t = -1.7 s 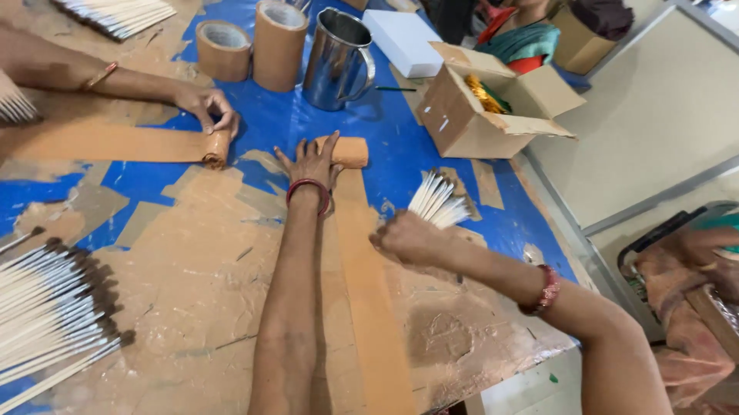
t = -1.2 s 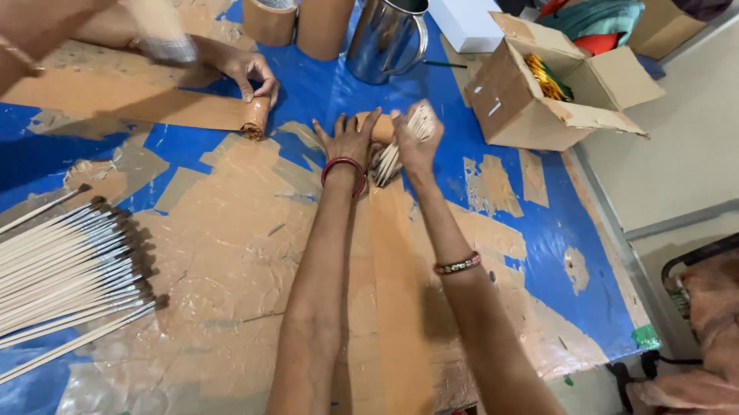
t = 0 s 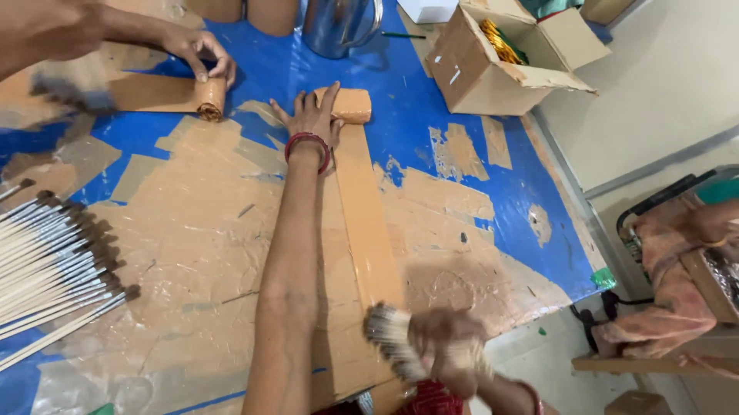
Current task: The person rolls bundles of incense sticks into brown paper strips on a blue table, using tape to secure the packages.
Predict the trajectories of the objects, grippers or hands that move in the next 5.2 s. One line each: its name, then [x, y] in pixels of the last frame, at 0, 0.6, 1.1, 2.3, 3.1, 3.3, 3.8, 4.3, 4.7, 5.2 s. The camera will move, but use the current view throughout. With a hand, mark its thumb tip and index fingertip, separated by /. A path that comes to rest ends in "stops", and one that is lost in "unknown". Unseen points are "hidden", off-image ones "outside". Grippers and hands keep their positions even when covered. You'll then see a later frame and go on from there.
bundle of pale wooden sticks with dark bristle tips: [425, 344] [378, 198] [385, 191] [365, 179] [443, 341] [472, 410] [406, 265] [380, 118] [377, 141] [452, 385]
left hand: [339, 123]/[335, 81] [345, 129]/[344, 86] [331, 126]/[328, 83] [338, 129]/[339, 89] [334, 118]/[332, 81] [344, 118]/[342, 80] [344, 118]/[345, 78] [345, 118]/[350, 80] [342, 119]/[342, 79] [341, 122]/[341, 83]
right hand: [431, 346]/[451, 349] [366, 173]/[379, 169] [380, 171]/[394, 169] [353, 155]/[367, 151] [438, 354]/[441, 363] outside [401, 256]/[417, 257] [359, 106]/[376, 97] [368, 115]/[383, 121] [475, 399]/[489, 404]

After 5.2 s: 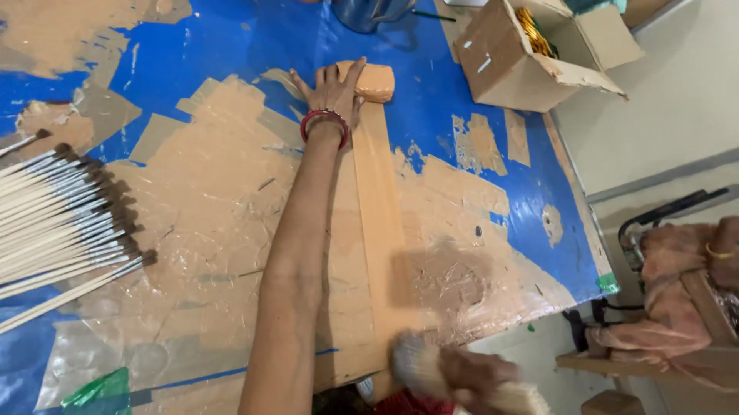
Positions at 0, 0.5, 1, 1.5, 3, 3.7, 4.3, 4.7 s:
bundle of pale wooden sticks with dark bristle tips: [464, 378] [424, 255] [411, 110] [409, 259] [332, 226] [350, 149] [504, 369] [438, 174]
left hand: [358, 102]/[360, 60] [356, 95]/[359, 52] [360, 100]/[364, 56] [355, 101]/[360, 60] [345, 108]/[343, 66] [347, 107]/[350, 67] [349, 98]/[350, 57] [351, 103]/[354, 60]
right hand: [487, 394]/[501, 398] [420, 246]/[425, 246] [410, 88]/[416, 84] [403, 251]/[406, 236] [316, 233]/[326, 214] [330, 154]/[344, 133] [497, 411]/[513, 408] [422, 169]/[421, 171]

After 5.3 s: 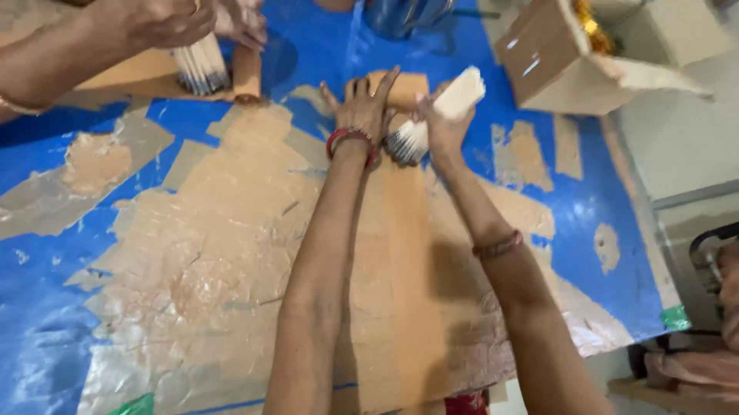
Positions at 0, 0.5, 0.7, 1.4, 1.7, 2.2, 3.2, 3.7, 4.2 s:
bundle of pale wooden sticks with dark bristle tips: [434, 118] [459, 71] [429, 119] [458, 327] [528, 399] [461, 196] [523, 218] [510, 397] [525, 226]
right hand: [422, 100]/[445, 89] [433, 65]/[448, 66] [418, 94]/[433, 96] [464, 368]/[482, 371] [494, 404]/[518, 409] [459, 178]/[463, 182] [495, 181]/[507, 184] [524, 367]/[510, 350] [486, 206]/[493, 216]

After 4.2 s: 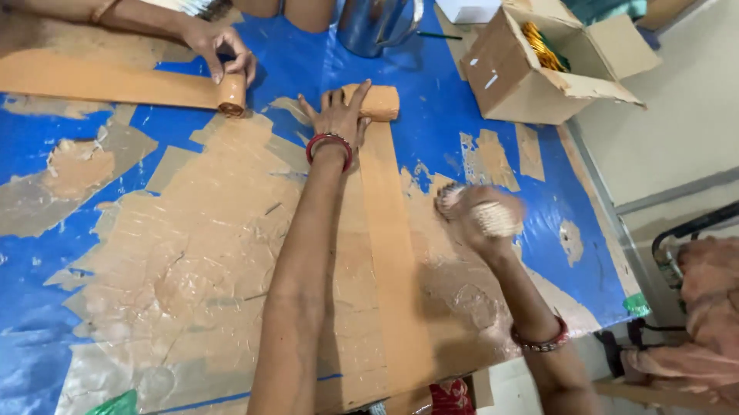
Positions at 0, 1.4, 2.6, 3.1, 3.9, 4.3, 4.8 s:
bundle of pale wooden sticks with dark bristle tips: [478, 211] [435, 344] [565, 206] [558, 250] stops
bundle of pale wooden sticks with dark bristle tips: [167, 64] [167, 64] [167, 64] [167, 64] [167, 64] [216, 224] [226, 223]
left hand: [364, 118]/[366, 77] [362, 113]/[360, 71] [361, 121]/[357, 82] [378, 128]/[381, 94] [384, 107]/[383, 62] [379, 105]/[379, 57] [388, 105]/[393, 62]
right hand: [460, 205]/[466, 213] [439, 289]/[450, 303] [499, 216]/[513, 184] [501, 229]/[506, 187] [236, 209]/[247, 126] [263, 221]/[174, 195] [234, 225]/[209, 214]

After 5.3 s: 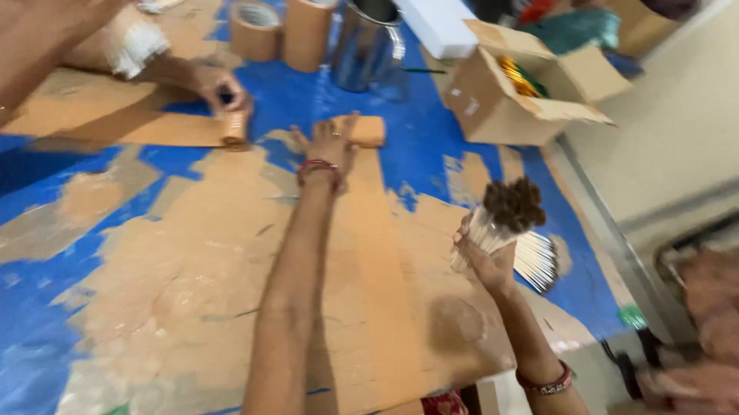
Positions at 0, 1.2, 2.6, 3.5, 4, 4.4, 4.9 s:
bundle of pale wooden sticks with dark bristle tips: [494, 224] [394, 153] [454, 371] [404, 215] [390, 147] [445, 242] [432, 382]
right hand: [452, 238]/[459, 220] [379, 150]/[388, 130] [449, 368]/[463, 361] [399, 208]/[411, 203] [366, 131]/[379, 136] [448, 241]/[451, 244] [451, 390]/[478, 396]

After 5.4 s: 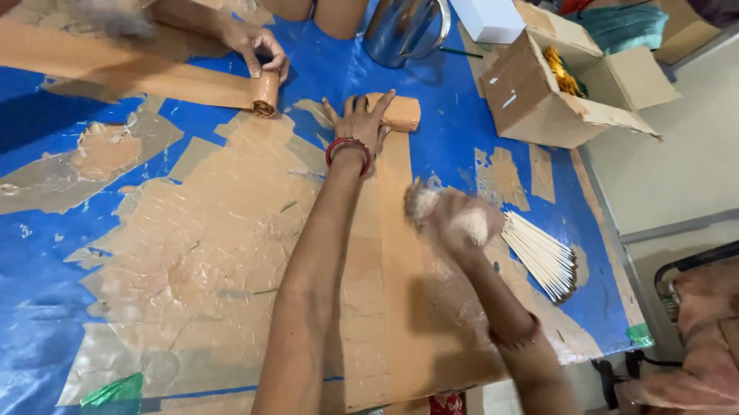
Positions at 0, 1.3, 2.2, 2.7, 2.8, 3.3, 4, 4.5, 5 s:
bundle of pale wooden sticks with dark bristle tips: [448, 214] outside [406, 154] [405, 166] [404, 220] outside [417, 193] [409, 123] [423, 359]
left hand: [386, 131]/[391, 91] [383, 138]/[388, 100] [382, 133]/[387, 95] [380, 130]/[386, 91] [377, 130]/[383, 92] [371, 137]/[377, 99] [374, 131]/[380, 92] [374, 131]/[379, 92] [369, 127]/[373, 88]
right hand: [423, 198]/[435, 206] outside [400, 133]/[410, 137] [397, 146]/[410, 149] [398, 187]/[409, 195] outside [404, 177]/[422, 172] [391, 112]/[402, 107] [405, 339]/[410, 338]

